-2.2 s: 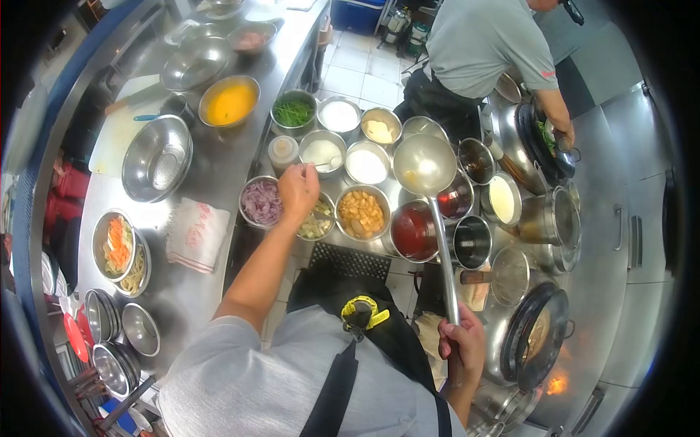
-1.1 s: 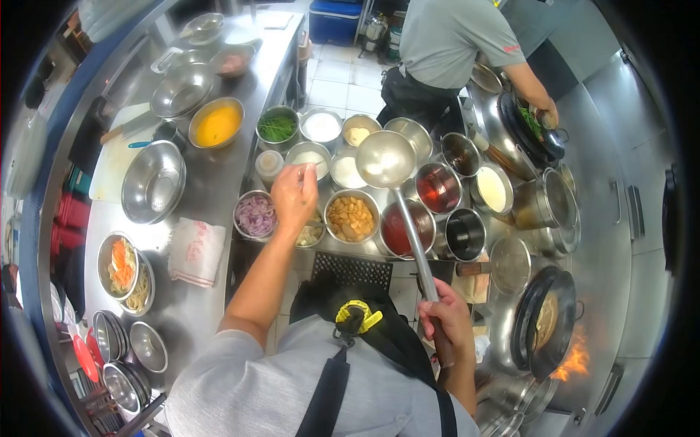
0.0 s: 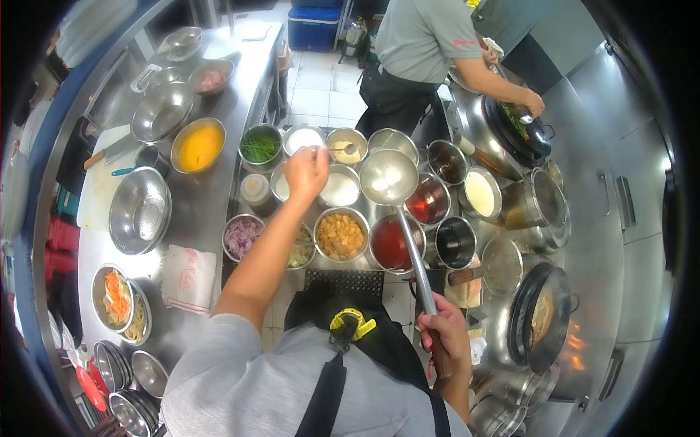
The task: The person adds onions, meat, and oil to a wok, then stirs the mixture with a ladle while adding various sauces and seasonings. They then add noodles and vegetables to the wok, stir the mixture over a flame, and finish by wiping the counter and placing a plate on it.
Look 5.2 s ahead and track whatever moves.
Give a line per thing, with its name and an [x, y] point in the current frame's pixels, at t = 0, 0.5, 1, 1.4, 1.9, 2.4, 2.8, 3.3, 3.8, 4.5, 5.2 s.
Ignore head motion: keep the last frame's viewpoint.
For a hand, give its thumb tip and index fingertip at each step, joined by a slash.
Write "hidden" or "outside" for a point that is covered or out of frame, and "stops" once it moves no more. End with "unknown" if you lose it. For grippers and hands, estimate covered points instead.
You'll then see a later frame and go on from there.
long steel ladle with wooden grip: [413, 246] [429, 246] [417, 239] [405, 257] [397, 272] [388, 276] [534, 326] [551, 396] [541, 402] [547, 373] [549, 354]
translucent squeeze bottle of dark sauce: [257, 191] [257, 191] [257, 191] [257, 191] [257, 191] [257, 191] [248, 170] [523, 304] [558, 330] [536, 317] [261, 154]
left hand: [326, 148]/[322, 156] [344, 143]/[335, 151] [322, 137]/[322, 146] [337, 135]/[332, 140] [325, 120]/[326, 126] [273, 192]/[236, 167] [274, 181]/[237, 148] [519, 327]/[529, 295] [550, 335]/[563, 322] [534, 343]/[545, 313] [270, 164]/[244, 140]
right hand: [425, 319]/[421, 293] [439, 327]/[436, 300] [432, 308]/[424, 287] [437, 332]/[422, 309] [435, 353]/[421, 331] [447, 371]/[427, 346] [521, 406]/[513, 378] [523, 429]/[528, 414] [518, 420]/[521, 411] [532, 382]/[533, 377] [532, 379]/[538, 372]

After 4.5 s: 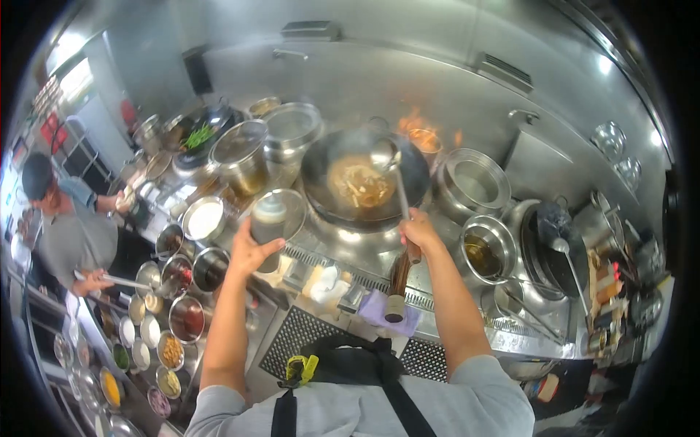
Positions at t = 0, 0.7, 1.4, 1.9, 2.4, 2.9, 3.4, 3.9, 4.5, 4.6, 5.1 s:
long steel ladle with wooden grip: [402, 197] [384, 187] [374, 189] [399, 196] [378, 188] [387, 223] [381, 208] [402, 197] [377, 205] [366, 207] [366, 209]
translucent squeeze bottle of dark sauce: [268, 227] [119, 361] [122, 374] [130, 370] [130, 370] [130, 370] [130, 370] [130, 370] hidden hidden hidden
pale yellow cloth: [324, 288] [324, 288] [324, 288] [324, 288] [324, 288] [320, 296] [314, 306] [310, 226] [342, 215] [339, 213] hidden
left hand: [283, 243]/[262, 218] [122, 361]/[108, 364] [125, 366]/[125, 374] [196, 336]/[197, 333] [301, 312]/[302, 309] [325, 315]/[313, 322] [305, 329]/[303, 326] [321, 230]/[322, 222] [356, 225]/[349, 226] stops
right hand: [401, 225]/[400, 218] [402, 220]/[405, 205] [380, 216]/[386, 200] [404, 228]/[405, 212] [394, 215]/[390, 203] [429, 278]/[422, 246] [386, 250]/[394, 231] [404, 243]/[412, 220] [376, 228]/[382, 218] [374, 224]/[369, 220] [388, 258]/[389, 228]

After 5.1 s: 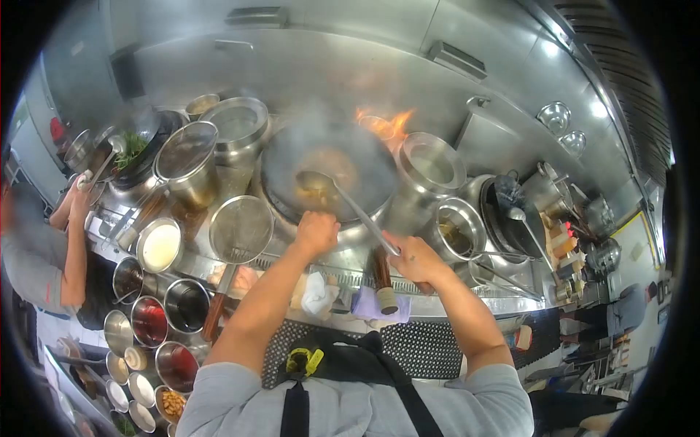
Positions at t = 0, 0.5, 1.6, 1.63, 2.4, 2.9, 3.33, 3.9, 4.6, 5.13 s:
long steel ladle with wooden grip: [359, 213] [366, 200] [444, 166] [443, 161] [490, 146] [511, 172] [495, 180] [453, 161] [451, 177] [456, 124]
steel swivel faucet: [478, 102] [478, 102] [478, 102] [478, 102] [486, 104] [492, 107] [484, 106] stops
left hand: [339, 226]/[330, 228] [342, 231]/[333, 232] [300, 369]/[296, 366] [302, 373]/[297, 370] [295, 353]/[291, 355] [294, 360]/[292, 363] [293, 366]/[293, 369] [296, 379]/[295, 380] [299, 387]/[299, 390] [303, 394]/[303, 394]
right hand: [392, 260]/[385, 229] [369, 230]/[373, 211] [457, 162]/[457, 165] [455, 155]/[455, 158] [485, 181]/[494, 165] [501, 204]/[512, 188] [493, 207]/[499, 191] [466, 146]/[465, 149] [463, 177]/[464, 179] [457, 131]/[457, 133]

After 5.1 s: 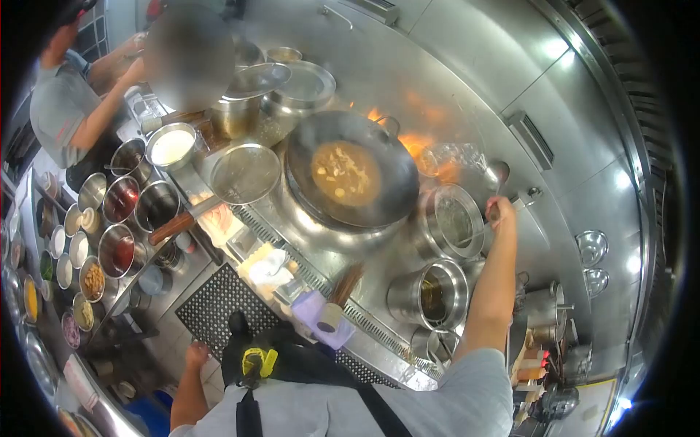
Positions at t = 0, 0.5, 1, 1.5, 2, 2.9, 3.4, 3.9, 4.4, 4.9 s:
long steel ladle with wooden grip: [497, 194] [444, 317] hidden hidden hidden [433, 326] stops
steel vegetable bowl: hidden hidden hidden hidden hidden [209, 182] [223, 215] [186, 314] [122, 413] [112, 433]
sliced carrots and cabbage: hidden hidden hidden hidden hidden [209, 185] [223, 217] [187, 317] [123, 413] [113, 434]
left hand: [207, 350]/[208, 351] [191, 334]/[189, 334] [126, 351]/[128, 350] unknown
right hand: [493, 200]/[492, 202] [416, 339]/[435, 327] [221, 285]/[218, 260] [130, 351]/[126, 339] [274, 327]/[280, 319] [296, 317]/[296, 318] [284, 329]/[286, 331] [213, 314]/[212, 311] [119, 406]/[122, 406] [122, 398]/[132, 399]

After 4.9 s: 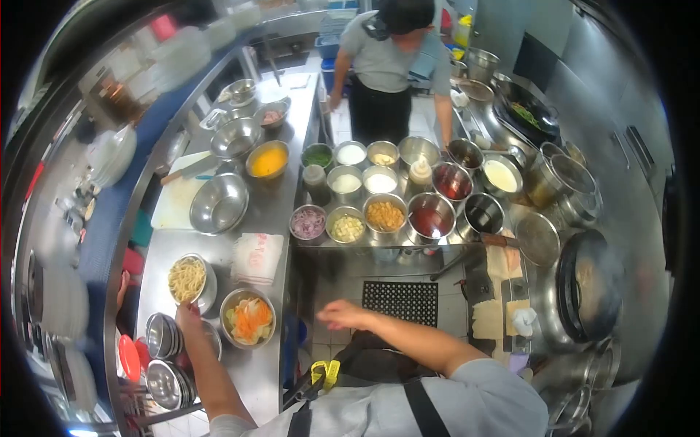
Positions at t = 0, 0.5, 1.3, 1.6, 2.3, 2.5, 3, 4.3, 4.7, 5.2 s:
long steel ladle with wooden grip: [557, 427] [557, 427] [557, 427] [557, 427] [557, 427] [557, 427] [557, 427] [557, 427] [558, 428] [585, 354]
steel vegetable bowl: [247, 318] [247, 318] [247, 318] [247, 318] [247, 318] [247, 318] [247, 318] [253, 314] [422, 279] [572, 248]
steel noodle bowl: [187, 280] [416, 221] [606, 271] [621, 258] [443, 239] [255, 256] [137, 342] [174, 338] hidden hidden
yellow noodles: [186, 280] [407, 221] [597, 271] [587, 289] stops
sliced carrots and cabbage: [248, 319] [248, 319] [248, 319] [248, 319] [248, 319] [248, 319] [248, 319] [252, 315] [417, 278] [571, 249]
left hand: [184, 300]/[185, 301] [391, 241]/[388, 238] [605, 262]/[605, 260] [613, 262]/[616, 257] [413, 251]/[405, 258] [243, 289]/[246, 289] [149, 356]/[151, 354] [239, 336]/[237, 334] [393, 289]/[393, 277] [558, 247]/[556, 244]
right hand: [321, 315]/[325, 322] [454, 364]/[453, 366] [459, 391]/[453, 393] [469, 393]/[464, 392] [503, 347]/[501, 349] [467, 330]/[468, 331] [411, 322]/[413, 327] [477, 330]/[480, 326] [542, 423]/[559, 424] [566, 389]/[581, 379]

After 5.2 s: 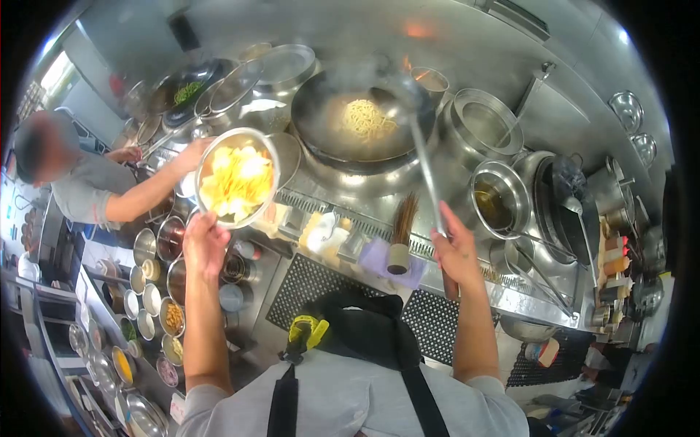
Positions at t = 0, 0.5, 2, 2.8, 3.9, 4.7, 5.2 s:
long steel ladle with wooden grip: [424, 169] [386, 139] [435, 180] [500, 224] [500, 231] hidden hidden
steel vegetable bowl: [237, 177] [252, 142] [345, 95] [352, 90] [173, 308] [197, 421] outside
sliced carrots and cabbage: [236, 180] [250, 146] [347, 101] [358, 122] stops
left hand: [209, 214]/[207, 214] [218, 167]/[218, 169] [329, 90]/[327, 87] [334, 94]/[335, 94] [167, 332]/[168, 333] outside outside
right hand: [436, 234]/[444, 201] [399, 199]/[398, 169] [428, 233]/[440, 206] [472, 261]/[487, 242] [377, 278]/[375, 280] [381, 259]/[379, 261] [365, 265]/[364, 267]

